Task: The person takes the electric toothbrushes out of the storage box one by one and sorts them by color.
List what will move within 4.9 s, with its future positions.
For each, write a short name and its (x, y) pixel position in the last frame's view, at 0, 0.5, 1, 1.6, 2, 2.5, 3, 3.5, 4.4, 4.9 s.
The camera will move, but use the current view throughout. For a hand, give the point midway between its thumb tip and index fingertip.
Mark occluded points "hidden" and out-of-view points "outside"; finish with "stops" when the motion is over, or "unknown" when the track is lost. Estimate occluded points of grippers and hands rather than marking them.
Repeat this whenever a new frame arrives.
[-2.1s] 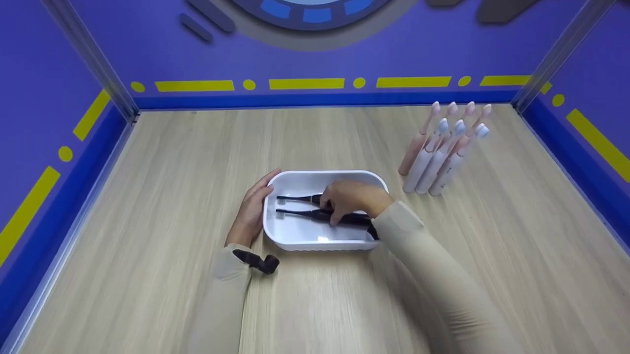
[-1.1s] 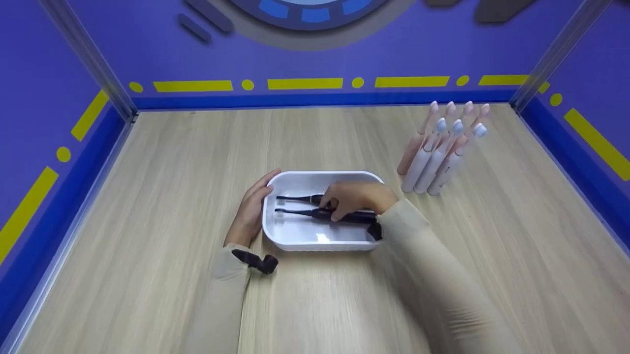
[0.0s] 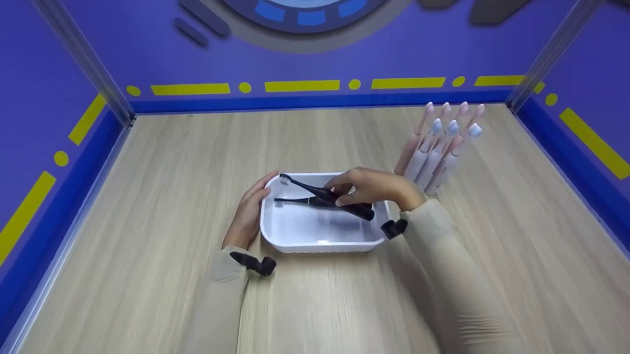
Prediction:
black electric toothbrush: (330, 196) (335, 183) (352, 171) (379, 164) (398, 162) (431, 159) (446, 162) (465, 164) (479, 162) (489, 164)
right hand: (334, 202) (342, 190) (358, 178) (386, 173) (406, 173) (434, 168) (448, 172) (464, 174) (475, 171) (486, 171)

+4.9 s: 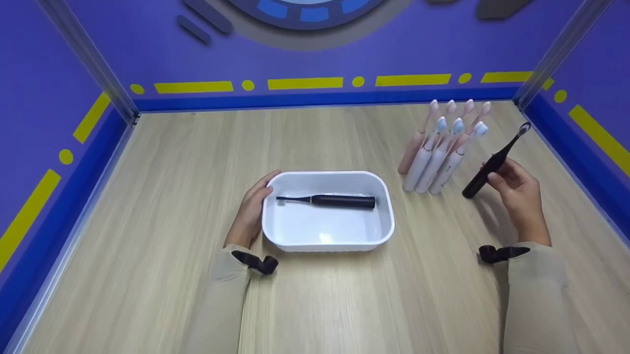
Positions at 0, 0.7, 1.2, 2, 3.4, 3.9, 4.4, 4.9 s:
right hand: (492, 170) (501, 169) (500, 171) (500, 173) (508, 168) (530, 160) (525, 159) (469, 170)

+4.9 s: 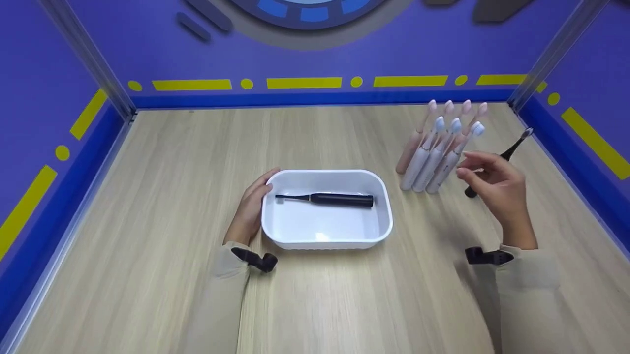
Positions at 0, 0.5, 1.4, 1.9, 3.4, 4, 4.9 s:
right hand: (466, 169) (415, 182) (361, 173) (344, 181) (341, 204) (340, 210) (341, 210)

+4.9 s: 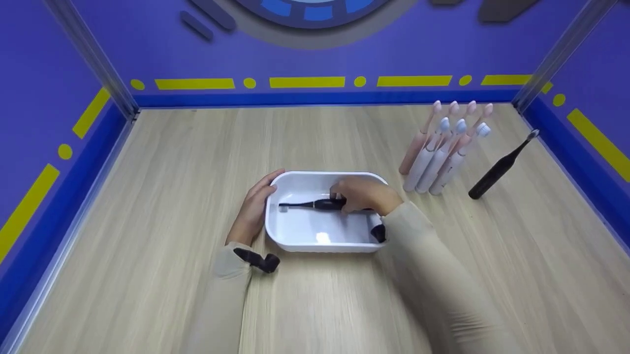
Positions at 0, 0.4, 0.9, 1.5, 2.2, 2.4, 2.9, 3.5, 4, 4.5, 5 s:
black electric toothbrush with gold ring: (329, 205) (329, 204) (327, 200) (333, 191) (347, 176) (355, 173) (374, 168) (400, 166) (427, 165) (454, 162) (475, 160)
right hand: (344, 211) (343, 210) (340, 208) (345, 199) (359, 188) (365, 185) (382, 182) (406, 181) (429, 179) (455, 177) (474, 176)

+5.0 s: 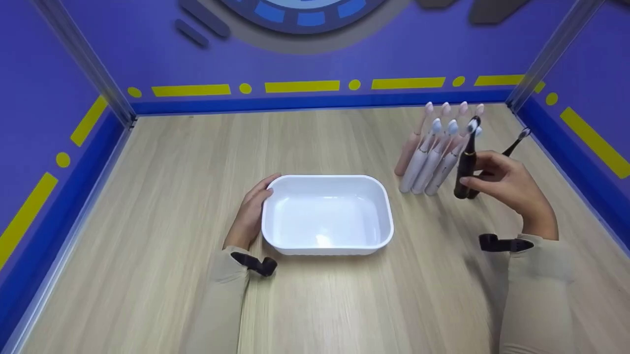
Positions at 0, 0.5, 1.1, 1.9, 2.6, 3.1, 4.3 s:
black electric toothbrush with gold ring: (468, 160) (492, 161) (522, 164) (515, 173) (510, 176) stops
right hand: (467, 176) (487, 178) (509, 181) (505, 189) (500, 191) (498, 192) (545, 169)

